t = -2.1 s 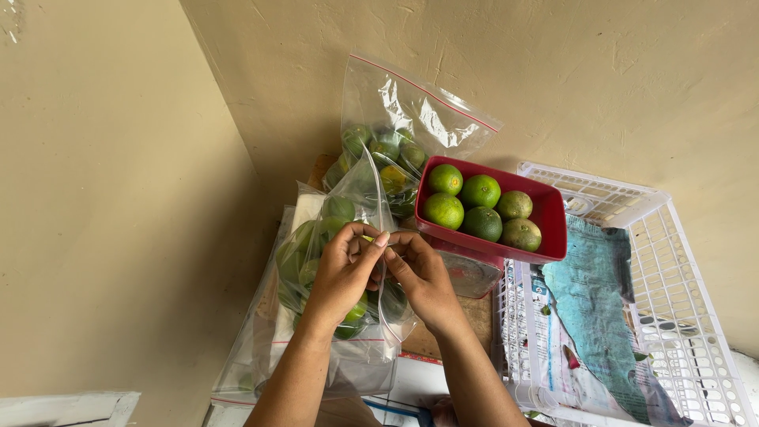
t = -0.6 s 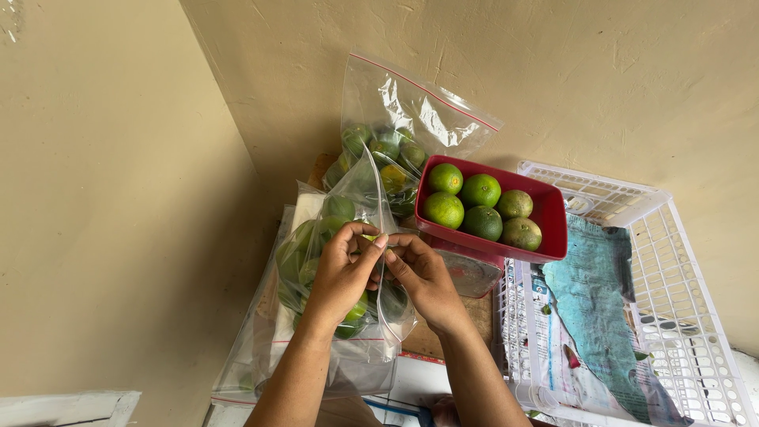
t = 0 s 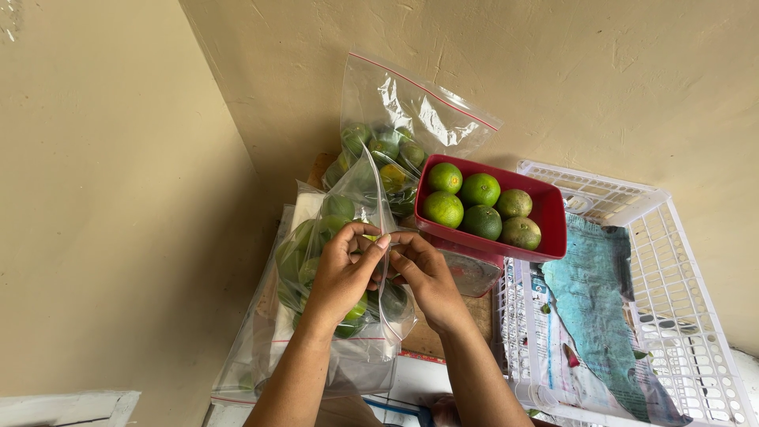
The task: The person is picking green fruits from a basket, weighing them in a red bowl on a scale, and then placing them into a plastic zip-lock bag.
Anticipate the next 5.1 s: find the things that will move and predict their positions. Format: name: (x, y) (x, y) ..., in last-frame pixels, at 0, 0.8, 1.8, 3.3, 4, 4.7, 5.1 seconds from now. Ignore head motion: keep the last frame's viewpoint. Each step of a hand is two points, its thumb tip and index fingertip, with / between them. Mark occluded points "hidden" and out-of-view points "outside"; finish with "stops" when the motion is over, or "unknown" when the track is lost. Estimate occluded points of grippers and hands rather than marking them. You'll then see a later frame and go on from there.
clear zip-lock bag of green fruits: (344, 255) (344, 255) (344, 253) (353, 263) stops
large bright green citrus fruit: (442, 209) (442, 209) (442, 209) (442, 209) (442, 209) (447, 204) (475, 191)
left hand: (387, 239)/(381, 236) (376, 245)/(375, 230) (381, 241)/(375, 233) (305, 222)/(314, 249) (334, 241)/(337, 262) stops
right hand: (392, 253)/(383, 240) (392, 259)/(379, 238) (385, 246)/(379, 246) (455, 231)/(449, 241) (455, 221)/(457, 224) (432, 207)/(465, 185) (444, 209)/(488, 166)

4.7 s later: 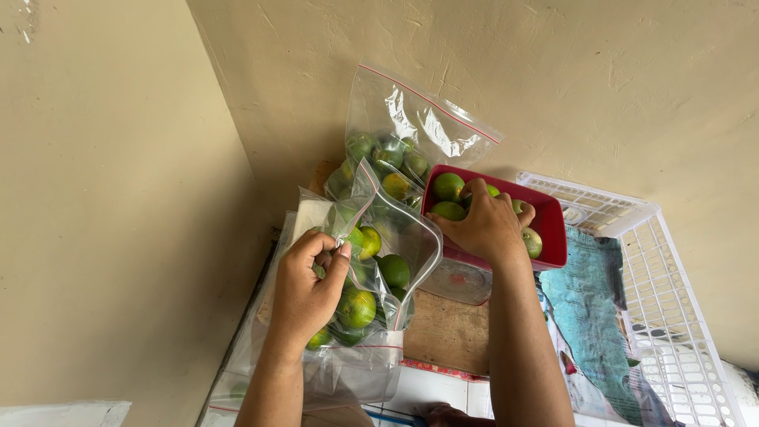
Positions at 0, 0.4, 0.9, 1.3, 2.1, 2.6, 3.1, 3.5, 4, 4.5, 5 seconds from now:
large bright green citrus fruit: (448, 215) (478, 203) (423, 235) (378, 247) (381, 266) stops
small bright green citrus fruit: (447, 187) (447, 187) (447, 187) (447, 187) (447, 187) (451, 187) (453, 206) (456, 200) (457, 218) (383, 242) (381, 231)
left hand: (347, 247)/(343, 267) (344, 246)/(342, 266) (346, 243)/(347, 263) (336, 242)/(339, 266) (340, 245)/(342, 267) (348, 248)/(341, 265) (346, 258)/(366, 228) (349, 264)/(363, 226) (342, 265)/(355, 237) (341, 273)/(346, 211) (344, 277)/(354, 213)
right hand: (434, 217)/(465, 196) (447, 219)/(490, 178) (399, 269)/(430, 201) (384, 275)/(379, 229) (488, 203)/(482, 216) (449, 201)/(460, 179) (449, 224)/(455, 185) (444, 220)/(463, 182) (464, 230)/(479, 200) (381, 270)/(386, 224) (420, 245)/(414, 239)

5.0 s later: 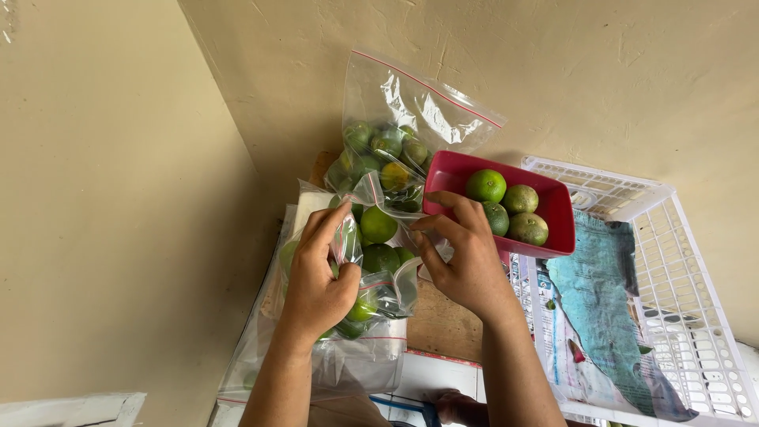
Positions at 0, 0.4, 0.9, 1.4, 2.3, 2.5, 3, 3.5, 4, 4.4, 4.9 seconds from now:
small bright green citrus fruit: (378, 223) (383, 226) (394, 234) stops
bright green citrus fruit: (485, 186) (485, 186) (485, 186) (485, 186) (485, 186) (485, 186) (485, 186) (482, 186) (484, 181) (488, 203) (482, 216)
dark green citrus fruit: (492, 218) (492, 218) (492, 218) (492, 218) (480, 210) (481, 208) (483, 186) stops
right hand: (419, 236)/(413, 230) (424, 240)/(423, 225) (492, 209)/(485, 191) (494, 206)/(503, 196) (463, 218)/(492, 190) (465, 219)/(490, 190) (472, 203)/(495, 190) (466, 189)/(499, 174) (462, 203)/(494, 154) (453, 220)/(491, 174) (459, 231)/(497, 181)

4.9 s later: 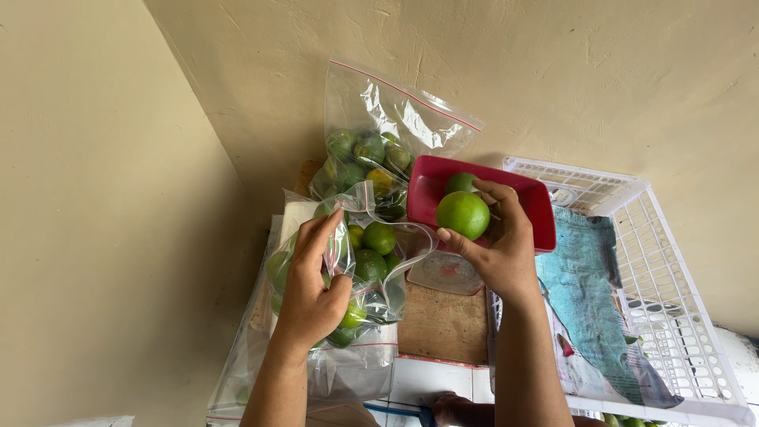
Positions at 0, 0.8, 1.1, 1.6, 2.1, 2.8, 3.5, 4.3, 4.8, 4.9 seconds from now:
bright green citrus fruit: (463, 216) (362, 241) (357, 221) (360, 219) (362, 220) (361, 219) stops
dark green citrus fruit: (461, 186) (461, 186) (461, 186) (461, 186) (466, 189) (459, 208) (468, 202) (449, 221) (348, 255) (349, 262)
right hand: (442, 232)/(477, 181) (371, 250)/(376, 224) (406, 235)/(389, 227) (436, 229)/(424, 222) (476, 210)/(470, 174) (441, 215)/(463, 189) (459, 212)/(479, 176) (446, 227)/(455, 205) (382, 263)/(383, 244) (382, 283)/(384, 261)

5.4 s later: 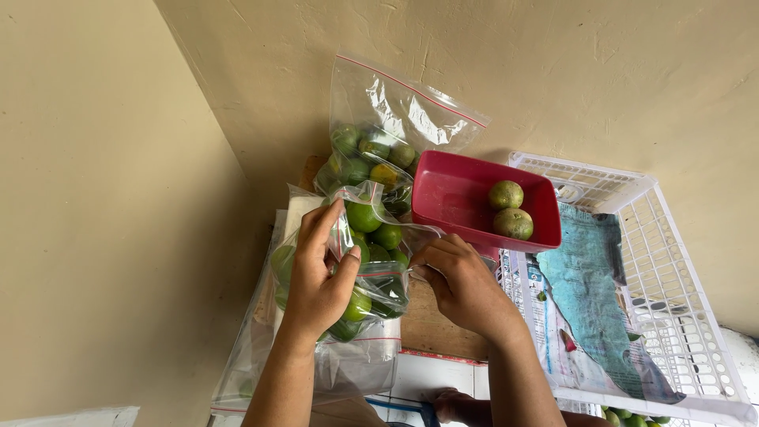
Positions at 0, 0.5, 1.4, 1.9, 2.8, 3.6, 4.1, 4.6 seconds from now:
mottled yellow-green citrus fruit: (512, 224) (512, 224) (502, 213) (500, 213) (390, 240) (407, 249) (405, 247) (408, 241)
small mottled yellow-green citrus fruit: (505, 196) (505, 196) (505, 196) (505, 196) (505, 196) (485, 193) (460, 194) (368, 234)
left hand: (350, 257)/(341, 200) (354, 252)/(344, 199) (344, 273)/(349, 201) (344, 276)/(349, 203) (340, 277)/(345, 203) (344, 278)/(345, 200) (342, 277)/(345, 199) (340, 272)/(342, 196)
right hand: (415, 269)/(414, 274) (422, 267)/(421, 271) (487, 212)/(495, 187) (486, 217)/(510, 197) (395, 243)/(397, 225) (478, 210)/(495, 181) (459, 217)/(480, 181) (387, 285)/(389, 266)

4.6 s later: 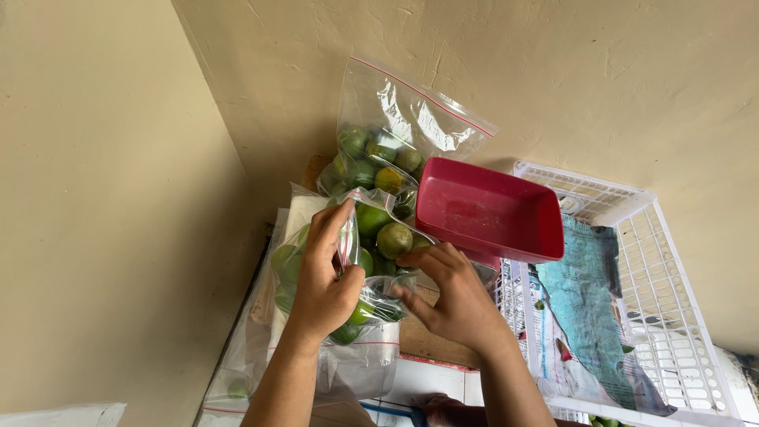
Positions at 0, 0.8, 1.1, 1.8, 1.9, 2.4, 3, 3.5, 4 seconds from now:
clear zip-lock bag of green fruits: (353, 267) (357, 266) (357, 265) (362, 266) (363, 267) (367, 258) (360, 235) (368, 265) (376, 259)
dark green citrus fruit: (362, 262) (347, 265) (345, 265) (346, 268) (347, 268) (344, 269) hidden hidden hidden
small mottled yellow-green citrus fruit: (395, 240) (396, 238) (394, 238) (386, 244) (385, 244) (387, 246) (378, 247) hidden hidden
left hand: (347, 275)/(353, 198) (394, 189)/(401, 173) (400, 194)/(394, 203) (375, 184)/(374, 199) (375, 185)/(374, 199) (369, 162)/(373, 178) (264, 118)/(276, 138) (243, 197)/(265, 208) (297, 199)/(297, 204)
right hand: (394, 289)/(396, 270) (408, 280)/(411, 296) (406, 281)/(412, 298) (409, 302)/(420, 315) (408, 305)/(417, 320) (433, 292)/(434, 304) (460, 260)/(450, 265) (493, 281)/(486, 284) (494, 294)/(489, 294)

